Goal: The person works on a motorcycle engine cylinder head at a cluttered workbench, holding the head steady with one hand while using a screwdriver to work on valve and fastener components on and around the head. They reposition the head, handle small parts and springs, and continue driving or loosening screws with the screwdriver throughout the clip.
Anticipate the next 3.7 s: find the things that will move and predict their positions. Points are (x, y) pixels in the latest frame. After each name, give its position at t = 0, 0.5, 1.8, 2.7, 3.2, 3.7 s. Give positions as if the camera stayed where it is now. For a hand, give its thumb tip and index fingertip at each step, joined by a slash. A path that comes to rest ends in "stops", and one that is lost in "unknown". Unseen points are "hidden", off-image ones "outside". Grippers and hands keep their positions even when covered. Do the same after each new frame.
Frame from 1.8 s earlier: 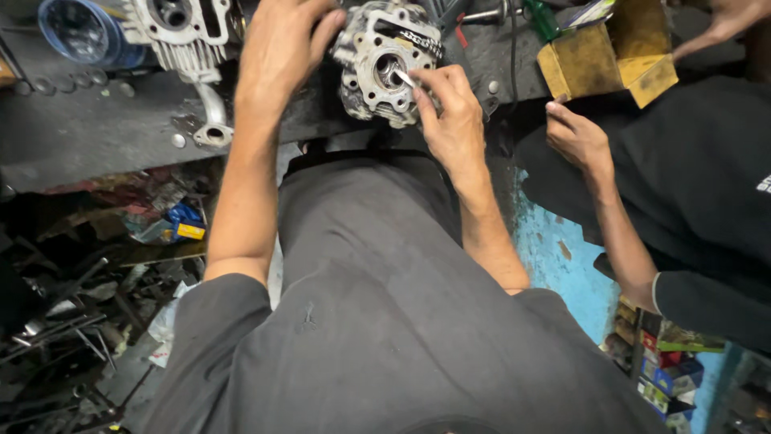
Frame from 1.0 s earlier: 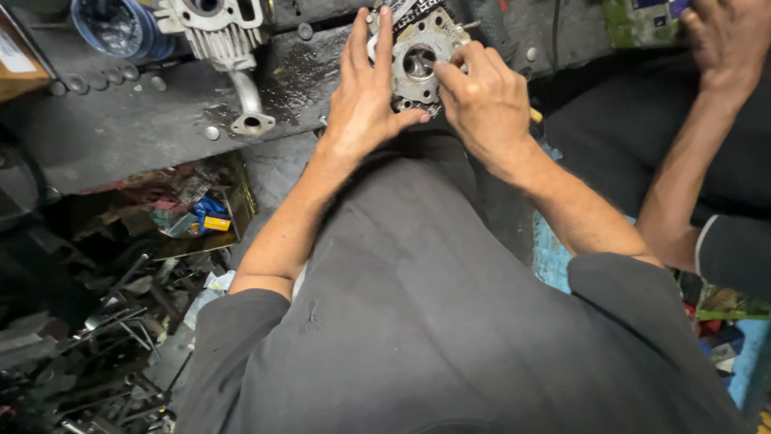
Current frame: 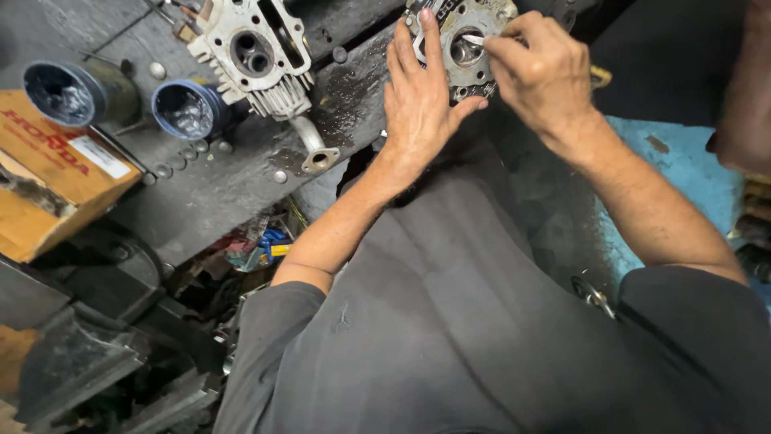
cylinder head with dark intake pipe: (460, 46) (448, 35) (460, 18) (444, 38) (462, 22) outside
yellow-handled screwdriver: (536, 58) (533, 49) (544, 38) (551, 95) (601, 72) outside
left hand: (483, 104)/(420, 12) (474, 97)/(407, 4) (482, 82)/outside (466, 76)/(419, 3) (489, 64)/outside (514, 53)/outside
right hand: (501, 59)/(493, 49) (487, 58)/(479, 46) (496, 42)/(489, 29) (495, 53)/(485, 46) (535, 35)/(529, 39) outside

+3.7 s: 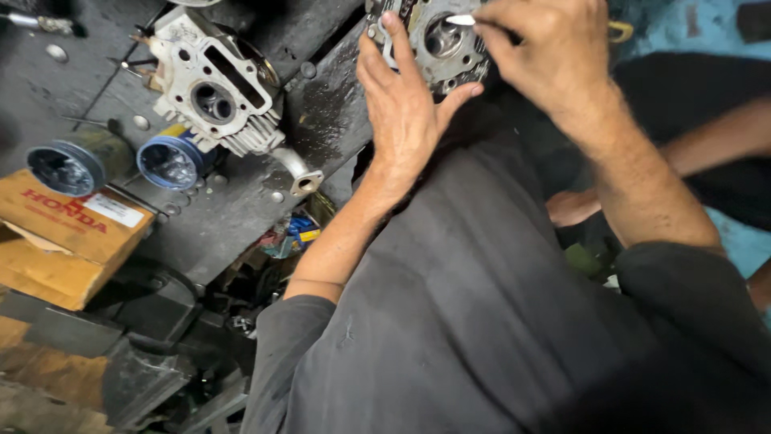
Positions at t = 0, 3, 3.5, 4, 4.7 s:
cylinder head with dark intake pipe: (436, 39) hidden hidden outside outside
yellow-handled screwdriver: (537, 25) outside outside outside outside
right hand: (495, 34)/(489, 23) outside outside outside outside

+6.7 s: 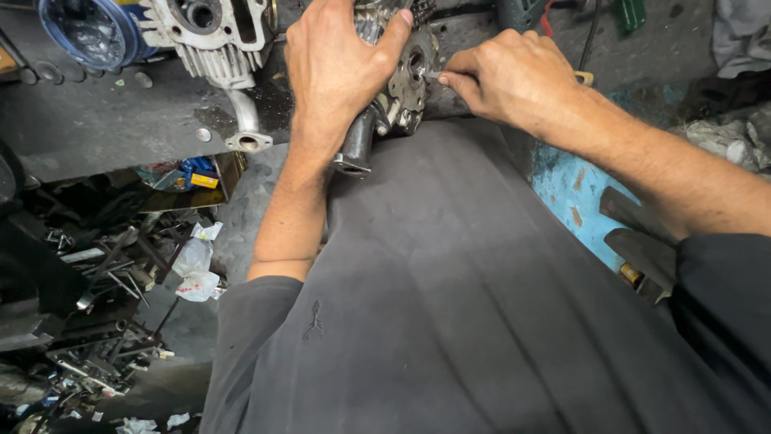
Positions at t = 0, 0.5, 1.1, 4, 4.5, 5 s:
cylinder head with dark intake pipe: (400, 72) (395, 78) (393, 76) (417, 106) stops
yellow-handled screwdriver: (507, 76) (508, 71) (503, 69) (495, 72) (501, 79) (532, 87)
left hand: (404, 15)/outside (398, 20)/outside (397, 18)/outside (417, 61)/(385, 44) (422, 66)/(388, 42) (425, 65)/(388, 39)
right hand: (446, 83)/(451, 76) (442, 82)/(454, 73) (443, 82)/(449, 73) (483, 52)/(470, 67) (501, 58)/(482, 76) (497, 69)/(485, 77)

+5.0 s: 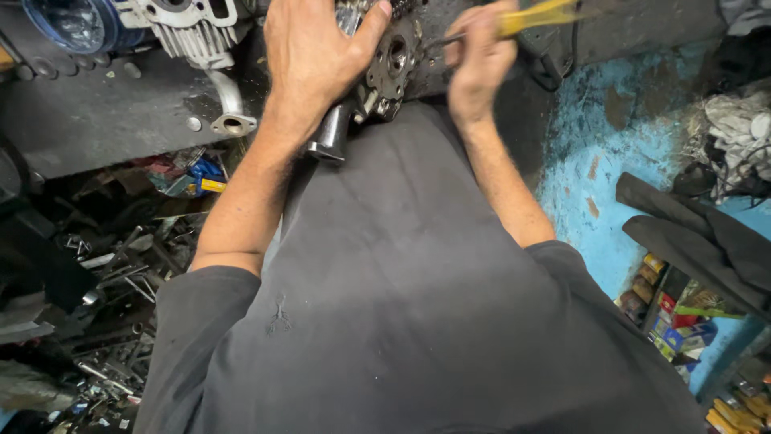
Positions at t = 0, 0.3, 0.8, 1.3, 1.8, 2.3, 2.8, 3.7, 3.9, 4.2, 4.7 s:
cylinder head with dark intake pipe: (383, 63) (384, 55) (384, 52) (381, 51) (377, 51) (376, 51) (379, 47) (377, 50) (377, 48) stops
yellow-handled screwdriver: (504, 25) (479, 18) (540, 11) (520, 21) (490, 24) (497, 15) (522, 13) (503, 25) (521, 24) (521, 26) (493, 35)
left hand: (383, 7)/outside (384, 2)/outside outside outside outside outside stops
right hand: (463, 7)/(454, 21) outside/(458, 19) outside/(469, 11) (470, 3)/(459, 17) (454, 7)/(447, 21) (458, 3)/(443, 24) (483, 1)/(481, 10) (458, 5)/(456, 22) (482, 2)/(475, 21) (484, 4)/(476, 21) (462, 14)/(463, 29)

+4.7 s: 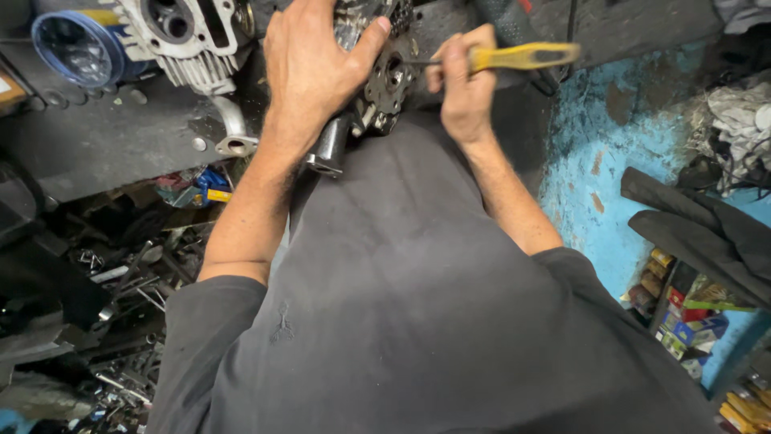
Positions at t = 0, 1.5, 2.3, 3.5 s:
yellow-handled screwdriver: (488, 59) (454, 69) (454, 77) (463, 92)
right hand: (458, 42)/(459, 54) (412, 62)/(418, 64) (413, 64)/(420, 70) (423, 68)/(432, 76)

